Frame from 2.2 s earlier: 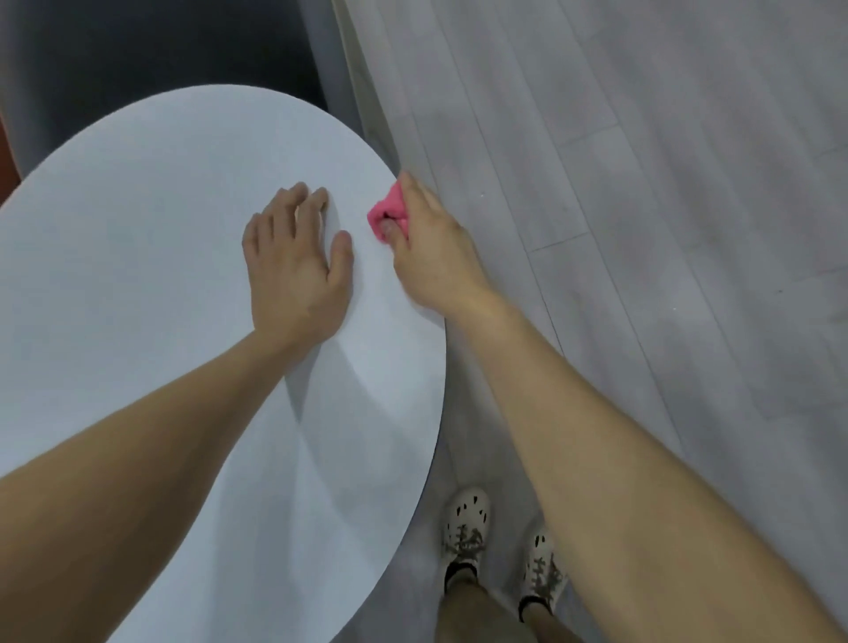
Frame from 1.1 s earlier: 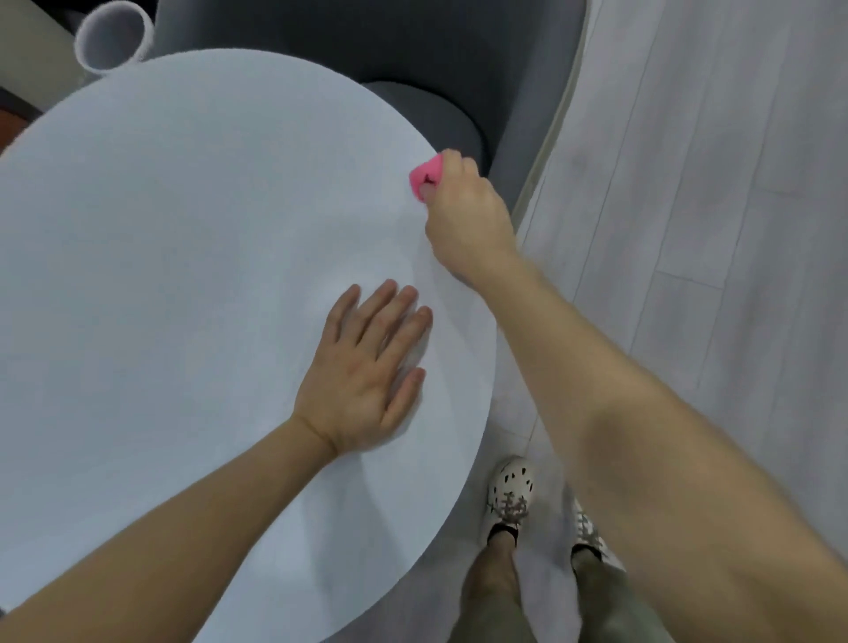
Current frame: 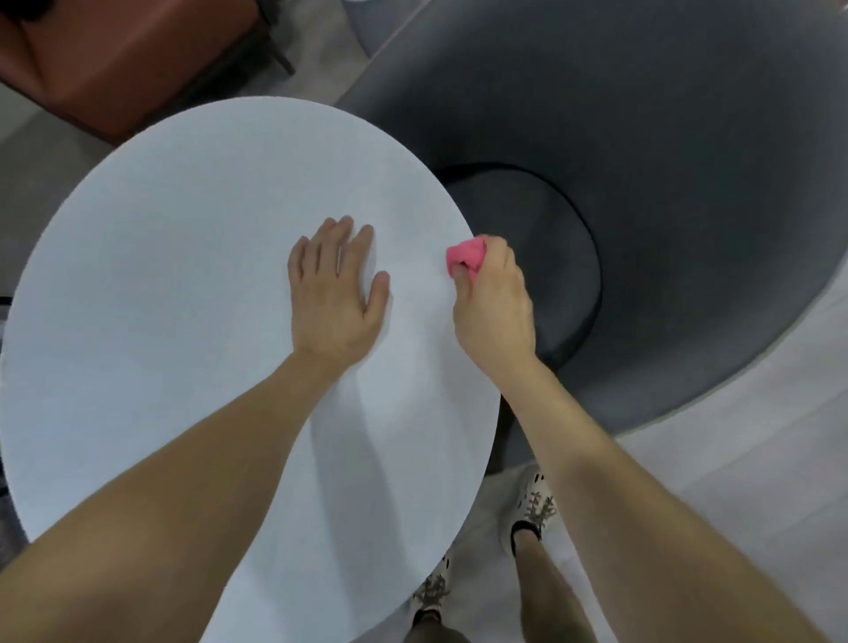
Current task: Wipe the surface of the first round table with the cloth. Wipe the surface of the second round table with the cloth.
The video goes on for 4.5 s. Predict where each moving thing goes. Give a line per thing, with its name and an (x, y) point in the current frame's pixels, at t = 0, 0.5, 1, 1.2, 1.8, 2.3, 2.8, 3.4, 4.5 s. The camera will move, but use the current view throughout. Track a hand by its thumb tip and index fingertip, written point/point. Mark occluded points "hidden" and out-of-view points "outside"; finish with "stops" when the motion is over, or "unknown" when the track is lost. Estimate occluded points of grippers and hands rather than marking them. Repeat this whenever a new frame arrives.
pink cloth with black trim: (466, 256) (396, 159) (329, 129) (361, 160) (302, 133) (233, 128) (382, 155) (492, 401) hidden
left hand: (375, 268)/(359, 227) (382, 276)/(364, 233) (385, 278)/(366, 235) (385, 282)/(364, 235) (387, 282)/(365, 233) (388, 282)/(368, 240) (385, 277)/(365, 235) (407, 417)/(418, 367) unknown
right hand: (463, 267)/(463, 264) (400, 173)/(406, 157) (341, 138)/(344, 118) (364, 163)/(379, 118) (318, 134)/(313, 114) (250, 128)/(238, 116) (387, 164)/(385, 138) (496, 441)/(485, 416) unknown

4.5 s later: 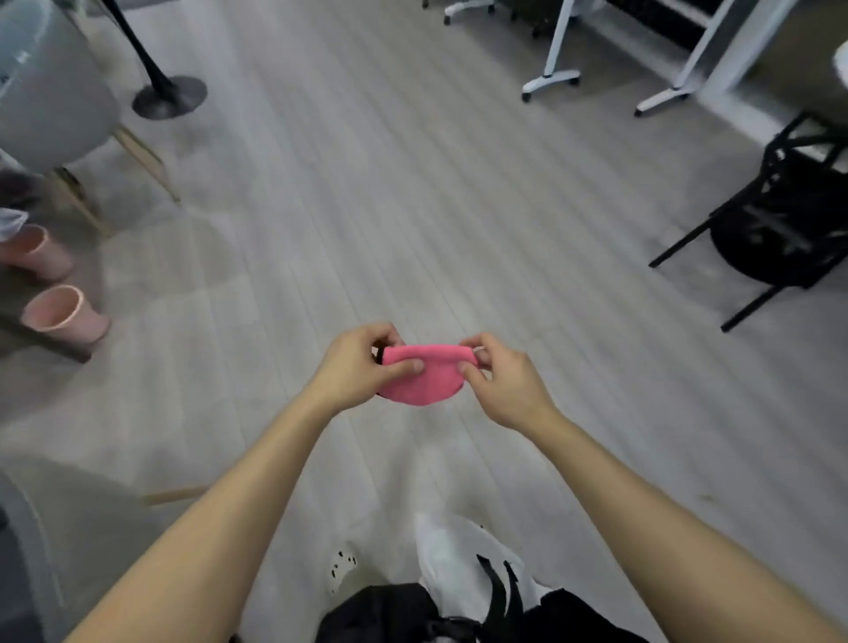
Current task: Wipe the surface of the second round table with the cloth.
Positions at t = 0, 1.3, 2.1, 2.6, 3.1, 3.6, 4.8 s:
pink cloth with black trim: (424, 374) outside outside outside outside outside outside
left hand: (423, 366)/(398, 360) outside outside outside outside outside outside
right hand: (464, 365)/(461, 358) outside outside outside outside outside outside

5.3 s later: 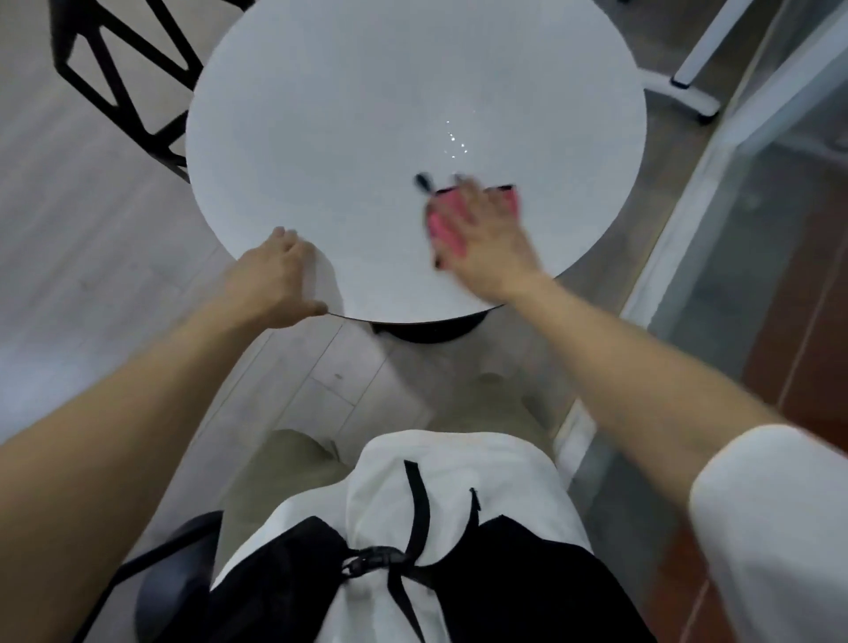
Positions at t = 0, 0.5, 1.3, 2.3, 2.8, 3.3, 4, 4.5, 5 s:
pink cloth with black trim: (469, 220) (455, 247) (505, 156) (355, 243) (320, 256) (293, 248) (449, 220) (555, 92) (596, 91)
left hand: (331, 310)/(306, 250) (376, 322)/(361, 254) (375, 323)/(359, 254) (272, 274)/(256, 247) (239, 300)/(267, 252) (218, 306)/(228, 254) (414, 281)/(414, 209) (426, 275)/(428, 172) (420, 277)/(427, 176)
right hand: (438, 234)/(436, 195) (431, 265)/(421, 225) (467, 156)/(490, 119) (327, 264)/(322, 220) (280, 277)/(283, 233) (245, 262)/(268, 215) (413, 245)/(417, 194) (514, 101)/(536, 64) (556, 91)/(584, 59)

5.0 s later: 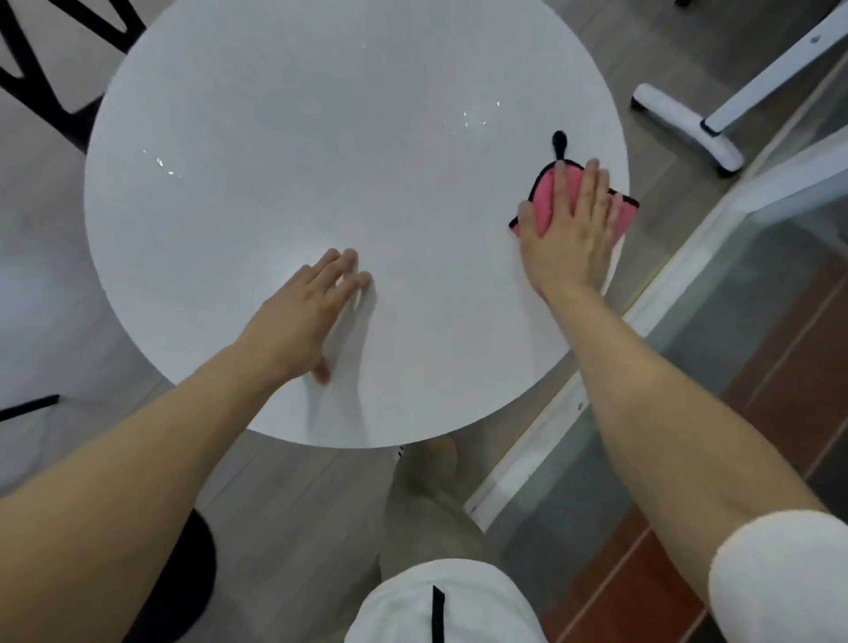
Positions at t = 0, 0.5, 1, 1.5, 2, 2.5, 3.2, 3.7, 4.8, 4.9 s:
pink cloth with black trim: (574, 208) (499, 252) (356, 188) (279, 194) (189, 260) (142, 300) (161, 58) outside outside outside
left hand: (332, 386)/(362, 269) (307, 378)/(221, 291) (254, 384)/(144, 323) (256, 380)/(143, 322) (252, 382)/(125, 329) (251, 386)/(120, 341) (249, 383)/(122, 339) (233, 255)/(147, 141) (231, 252)/(159, 134) (231, 253)/(162, 134)
right hand: (529, 198)/(572, 160) (446, 244)/(488, 201) (307, 209)/(330, 157) (242, 225)/(243, 174) (183, 304)/(138, 265) (167, 336)/(112, 332) (129, 90)/(112, 46) (233, 8)/outside (239, 4)/outside outside

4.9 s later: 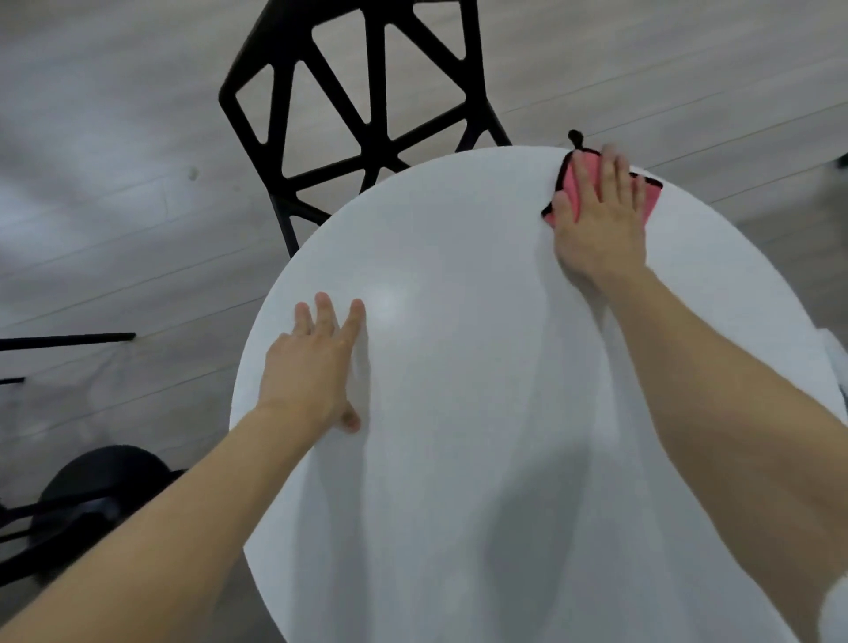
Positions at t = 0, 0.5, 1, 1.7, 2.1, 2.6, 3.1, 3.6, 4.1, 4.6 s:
pink cloth with black trim: (603, 194) (486, 191) (452, 251) (398, 313) (500, 260) (588, 269) (635, 258) (649, 289) (714, 269) (652, 229)
left hand: (363, 424)/(363, 288) (367, 424)/(339, 299) (337, 509)/(282, 357) (330, 515)/(272, 359) (332, 514)/(276, 357) (428, 429)/(421, 288) (494, 371)/(515, 244) (494, 363)/(518, 235) stops
right hand: (563, 191)/(588, 152) (450, 195)/(462, 148) (414, 264)/(416, 212) (359, 321)/(374, 273) (457, 264)/(473, 217) (547, 270)/(562, 222) (587, 257)/(609, 211) (599, 283)/(631, 239) (667, 264)/(701, 227) (612, 226)/(635, 186)

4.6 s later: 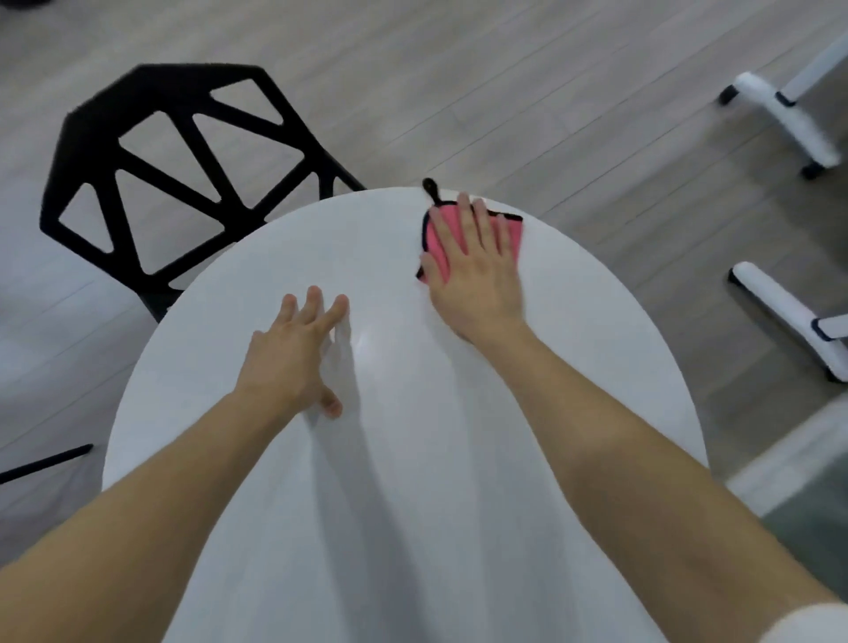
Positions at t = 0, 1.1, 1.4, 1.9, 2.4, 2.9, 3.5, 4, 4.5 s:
pink cloth with black trim: (470, 243) (523, 244) (609, 360) (560, 276) (478, 539) (549, 486) (399, 466) (350, 388) (328, 398)
left hand: (347, 413)/(343, 286) (425, 442)/(493, 344) (419, 446)/(487, 343) (420, 448)/(485, 343) (400, 471)/(403, 447) (281, 476)/(289, 459) (295, 444)/(294, 412) (283, 445)/(269, 405) (282, 447)/(266, 407)
right hand: (430, 251)/(445, 206) (481, 252)/(497, 206) (566, 373)/(575, 318) (523, 297)/(527, 245) (423, 556)/(445, 492) (487, 482)/(530, 427) (367, 507)/(354, 446) (321, 431)/(305, 378) (303, 440)/(284, 389)

